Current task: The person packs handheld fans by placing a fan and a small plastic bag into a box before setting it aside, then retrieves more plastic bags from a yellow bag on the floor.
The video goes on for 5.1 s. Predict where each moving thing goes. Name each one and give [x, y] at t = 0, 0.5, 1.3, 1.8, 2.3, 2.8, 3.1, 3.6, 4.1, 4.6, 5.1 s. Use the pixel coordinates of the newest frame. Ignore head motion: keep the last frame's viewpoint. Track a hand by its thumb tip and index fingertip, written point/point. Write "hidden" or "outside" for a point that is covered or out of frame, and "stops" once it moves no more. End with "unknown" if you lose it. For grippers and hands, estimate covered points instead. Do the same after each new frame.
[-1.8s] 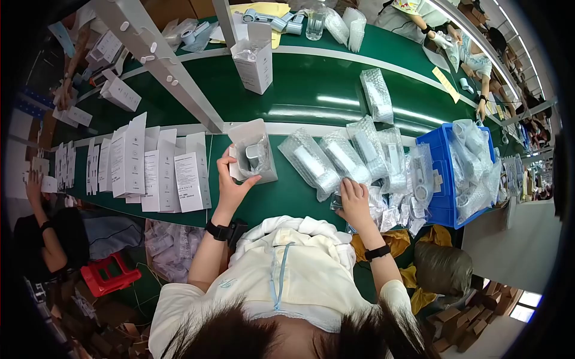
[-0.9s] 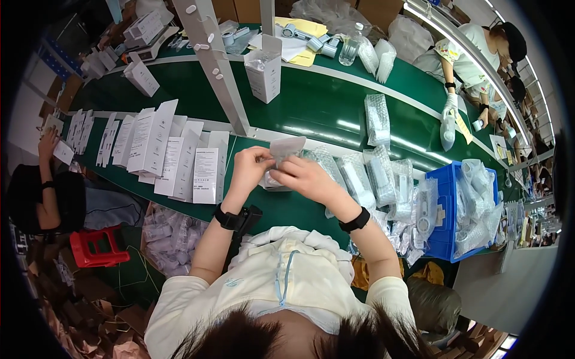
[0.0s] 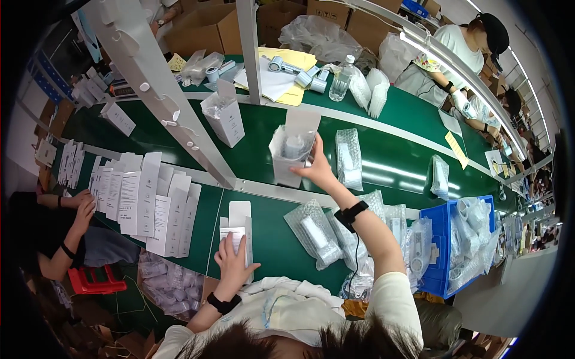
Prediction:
white carton: [293, 153] [210, 129] stops
white carton: [235, 238] [244, 244] [279, 218] [260, 215] [269, 218] [273, 214] [268, 222] [314, 154] [232, 128] stops
white carton: [139, 197] [139, 197] [139, 197] [139, 197] [139, 197] [139, 197] [139, 197] [139, 196] [263, 230] [265, 226] [273, 219]
bubble-wrapped handheld fan: [349, 159] [335, 160] [313, 197] [265, 229] [268, 234] [270, 234] [264, 232] [318, 147] hidden hidden hidden
bubble-wrapped handheld fan: [439, 177] [439, 177] [439, 177] [439, 177] [439, 177] [439, 177] [439, 177] [439, 177] [371, 160] [365, 174] [320, 209]
small plastic accessory bag: hidden hidden hidden [372, 276] [329, 246] [272, 229] [272, 237] [313, 154] [310, 158] hidden hidden
left hand: [250, 268]/[241, 237] [247, 233]/[228, 208] [297, 233]/[271, 217] [269, 243]/[245, 220] [260, 231]/[254, 227] [258, 222]/[253, 221] [255, 235]/[249, 223] [143, 209]/[124, 191] [259, 260]/[243, 224] [264, 229]/[258, 201] [283, 240]/[263, 220]
right hand: [290, 172]/[312, 130] [329, 158]/[341, 133] [316, 204]/[347, 190] [372, 266]/[374, 258] [341, 250]/[342, 244] [275, 265]/[262, 253] [279, 244]/[289, 212] [314, 165]/[336, 127] [366, 153]/[381, 139] [371, 160]/[377, 147] [321, 204]/[351, 197]

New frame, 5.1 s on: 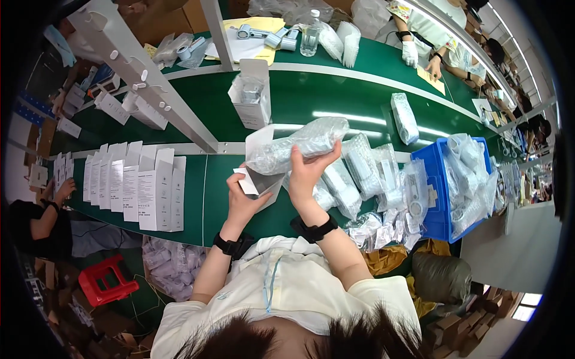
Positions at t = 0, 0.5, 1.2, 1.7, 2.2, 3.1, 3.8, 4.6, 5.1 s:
white carton: [259, 175] [240, 179] [241, 178] [246, 188] [248, 188] [279, 101] [147, 110] stops
white carton: [155, 193] [155, 193] [155, 193] [155, 193] [155, 193] [213, 198] [252, 186] [255, 181] [263, 198]
bubble-wrapped handheld fan: [296, 146] [245, 190] [247, 192] [240, 203] [247, 162] [267, 75] hidden hidden hidden
bubble-wrapped handheld fan: [404, 118] [404, 118] [404, 118] [404, 118] [404, 118] [404, 118] [325, 113] [276, 156] [276, 183]
small plastic accessory bag: hidden hidden [374, 219] [392, 213] [255, 191] [285, 114] [277, 107] hidden hidden
left hand: [271, 195]/[247, 175] [249, 203]/[220, 187] [250, 201]/[222, 182] [244, 200]/[237, 194] [242, 190]/[236, 188] [229, 227]/[199, 195] [257, 196]/[243, 164] [273, 194]/[243, 184] [283, 209]/[264, 188]
right hand: [300, 147]/[331, 137] [371, 211]/[386, 197] [369, 216]/[382, 211] [394, 210]/[399, 204] [257, 217]/[250, 211] [279, 123]/[305, 78] [322, 109]/[333, 84] [283, 167]/[300, 141] [275, 209]/[267, 184]

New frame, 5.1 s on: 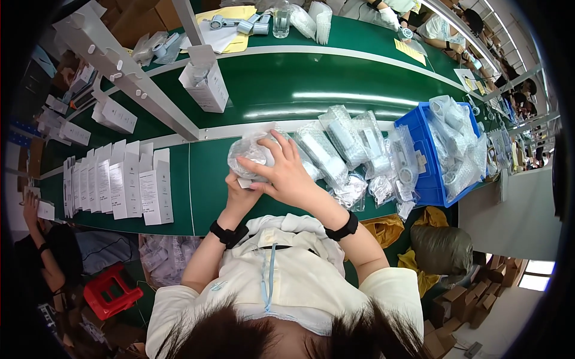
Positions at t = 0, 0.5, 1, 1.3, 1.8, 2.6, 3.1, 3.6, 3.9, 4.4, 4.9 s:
white carton: [247, 178] [248, 169] [237, 169] [241, 170] [232, 174] [216, 168] [244, 92] [233, 60] stops
white carton: [156, 189] [156, 189] [156, 189] [156, 189] [156, 189] [156, 189] [190, 195] [213, 206] [230, 157] [246, 159] [252, 164]
bubble-wrapped handheld fan: [254, 154] [250, 177] [242, 176] [246, 172] [247, 174] [251, 131] [253, 107] hidden hidden hidden hidden
bubble-wrapped handheld fan: [307, 164] [307, 164] [307, 164] [307, 164] [307, 164] [307, 164] [307, 164] [307, 164] [284, 164] [267, 118] [251, 169]
small plastic accessory bag: hidden hidden [345, 197] [352, 192] [346, 184] [243, 173] [255, 112] [253, 70] [253, 70] hidden hidden
left hand: [269, 187]/[248, 167] [262, 191]/[235, 171] [246, 189]/[232, 172] [245, 184]/[238, 178] [239, 174]/[233, 172] [227, 171]/[225, 165] [204, 223]/[189, 196] [213, 205]/[200, 181] [234, 178]/[215, 144] [260, 176]/[235, 161] [263, 189]/[234, 172]
right hand: [259, 185]/[247, 159] [275, 174]/[260, 164] [347, 175]/[351, 165] [347, 195]/[358, 183] [344, 194]/[350, 183] [258, 197]/[248, 188] [251, 128]/[264, 84] [276, 143]/[279, 109] [285, 165]/[280, 140] [285, 121]/[306, 105] [356, 174]/[362, 163]

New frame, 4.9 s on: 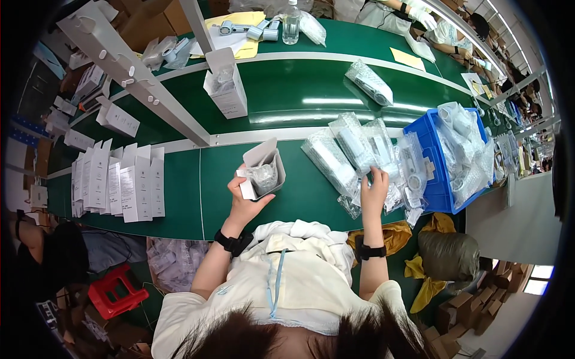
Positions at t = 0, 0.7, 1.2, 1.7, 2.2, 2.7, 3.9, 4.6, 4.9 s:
white carton: [262, 171] [258, 171] [258, 171] [268, 75] [191, 95] stops
white carton: [137, 186] [137, 186] [137, 186] [194, 189] [245, 196] [273, 145] [249, 172] [251, 170] [247, 172]
bubble-wrapped handheld fan: [262, 176] [256, 174] [255, 169] [270, 74] hidden hidden hidden hidden hidden
bubble-wrapped handheld fan: [369, 83] [369, 83] [369, 83] [369, 83] [318, 82] [331, 98] [253, 179] [250, 171] [247, 174]
small plastic accessory bag: [353, 204] [297, 183] [262, 184] [276, 87] [266, 101] hidden hidden hidden hidden
small plastic accessory bag: hidden hidden hidden hidden hidden hidden [390, 193] [251, 184] [251, 184]
left hand: [272, 195]/[244, 178] [251, 177]/[244, 172] [164, 165]/[137, 154] [209, 214]/[176, 188] [244, 195]/[226, 168] [276, 167]/[263, 134] [256, 194]/[238, 174] [240, 172]/[236, 170] [183, 173]/[167, 161]
right hand: [365, 181]/[370, 170] [317, 181]/[321, 177] [272, 191]/[275, 145] [268, 99]/[290, 57] [318, 89]/[320, 65] [334, 82]/[343, 69] [387, 199]/[395, 190] [258, 198]/[251, 193] [258, 205]/[253, 187]

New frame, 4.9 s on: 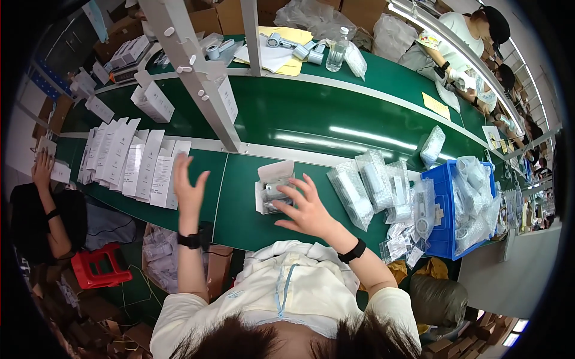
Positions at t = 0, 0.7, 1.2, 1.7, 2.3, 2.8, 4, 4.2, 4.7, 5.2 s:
white carton: [274, 188] [324, 95] [229, 76] stops
white carton: [167, 177] [233, 205] [257, 190] [297, 177] [282, 179] [276, 188] [275, 187] [273, 186] [306, 92] [280, 88]
white carton: hidden hidden hidden hidden hidden [138, 166] [138, 166] [138, 166] [137, 171] [250, 199]
bubble-wrapped handheld fan: [274, 190] [327, 88] [319, 86] [319, 86] hidden hidden hidden hidden hidden hidden
bubble-wrapped handheld fan: [350, 194] [350, 194] [345, 192] [358, 154] [288, 184] [280, 191] [274, 187] [271, 188] [304, 96] hidden
bubble-wrapped handheld fan: [432, 145] [432, 145] [432, 145] [432, 145] [432, 145] [432, 145] [432, 145] [432, 145] [432, 145] [329, 121]
small plastic accessory bag: hidden hidden hidden hidden [403, 249] [411, 228] [281, 198] [280, 197] [305, 108] [287, 111]
left hand: [207, 174]/[194, 159] [233, 230]/[217, 198] [258, 202]/[239, 168] [303, 200]/[288, 174] [285, 208]/[261, 190] [276, 204]/[266, 190] [227, 179]/[220, 166] [165, 174]/[152, 157] [144, 180]/[135, 156] [251, 219]/[241, 192]
right hand: [279, 222]/[278, 204] [316, 111]/[340, 88] [339, 195]/[345, 169] [369, 150]/[385, 139] [387, 222]/[401, 215] [405, 236]/[409, 232] [279, 214]/[282, 182] [279, 209]/[290, 159] [302, 110]/[324, 84] [331, 119]/[351, 110]

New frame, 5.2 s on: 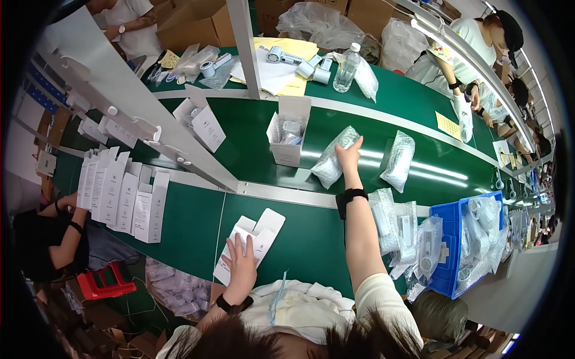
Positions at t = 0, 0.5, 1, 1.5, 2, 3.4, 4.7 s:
white carton: [250, 244] [269, 251] [295, 246] [286, 230] [285, 233] [298, 203] [341, 131]
white carton: [150, 209] [150, 209] [150, 209] [150, 209] [150, 209] [174, 229] [245, 244]
bubble-wrapped handheld fan: [335, 157] [344, 212] [348, 249] [307, 258] [290, 263] [294, 219] hidden
small plastic accessory bag: hidden hidden [421, 305] [415, 281] [398, 256] [293, 224] hidden
left hand: [251, 260]/[240, 234] [269, 256]/[269, 221] [301, 249]/[285, 221] [289, 247]/[268, 235] [279, 243]/[273, 235] [186, 236]/[179, 216] [244, 251]/[230, 220]
right hand: [338, 148]/[360, 137] [360, 193]/[366, 180] [321, 220]/[353, 209] [421, 276]/[433, 276] [398, 268]/[404, 260] [295, 229]/[316, 185] [365, 221]/[364, 206]

